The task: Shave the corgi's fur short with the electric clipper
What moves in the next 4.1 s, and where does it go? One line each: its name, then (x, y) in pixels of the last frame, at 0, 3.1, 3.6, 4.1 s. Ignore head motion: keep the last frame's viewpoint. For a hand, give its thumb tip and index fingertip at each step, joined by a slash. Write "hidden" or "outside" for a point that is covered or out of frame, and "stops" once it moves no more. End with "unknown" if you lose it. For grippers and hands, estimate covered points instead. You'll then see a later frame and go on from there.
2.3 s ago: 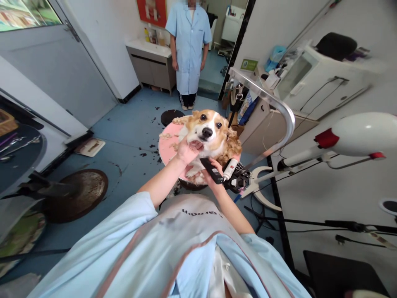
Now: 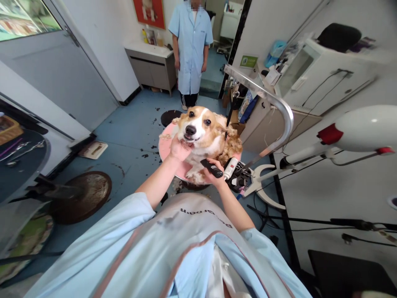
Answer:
black electric clipper: (212, 168) (203, 155) (191, 158) (175, 159)
right hand: (205, 168)/(209, 161) (195, 157)/(199, 150) (184, 161)/(188, 153) (167, 161)/(172, 153)

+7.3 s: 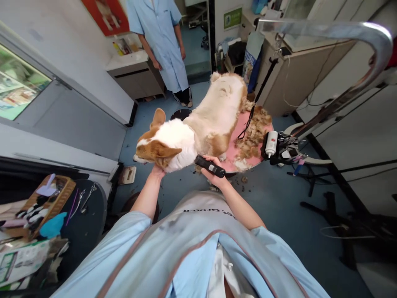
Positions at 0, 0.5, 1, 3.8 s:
black electric clipper: (210, 166) (203, 167) (202, 169) (185, 177)
right hand: (203, 169)/(207, 161) (194, 166)/(203, 162) (195, 166)/(203, 163) (185, 174)/(183, 171)

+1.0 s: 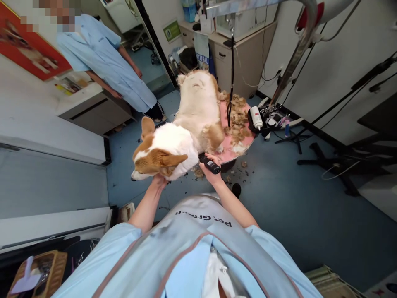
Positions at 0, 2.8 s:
black electric clipper: (210, 164) (195, 181)
right hand: (201, 164)/(208, 158) (194, 178)/(190, 176)

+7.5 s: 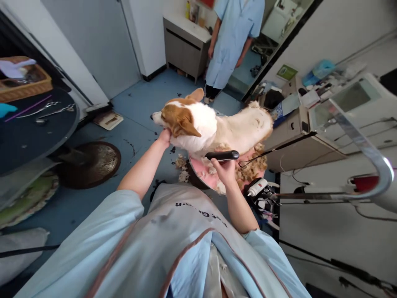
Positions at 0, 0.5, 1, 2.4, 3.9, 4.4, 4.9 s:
black electric clipper: (223, 156) (222, 132) (234, 159) (196, 130) (203, 128) (204, 126) (205, 124)
right hand: (215, 157)/(220, 151) (217, 137)/(221, 131) (230, 159)/(227, 156) (202, 128)/(198, 130) (209, 130)/(205, 127) unknown

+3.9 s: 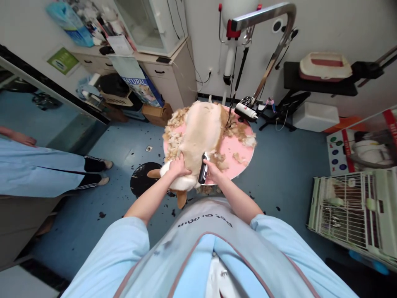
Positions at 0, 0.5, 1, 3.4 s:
left hand: (191, 172)/(181, 152) (191, 170)/(181, 149) (194, 165)/(182, 150) unknown

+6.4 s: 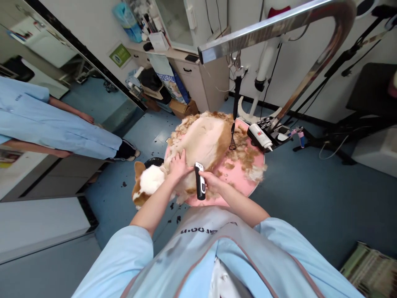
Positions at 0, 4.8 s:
black electric clipper: (200, 181) (193, 196)
right hand: (198, 168)/(199, 174) (194, 186)/(192, 190)

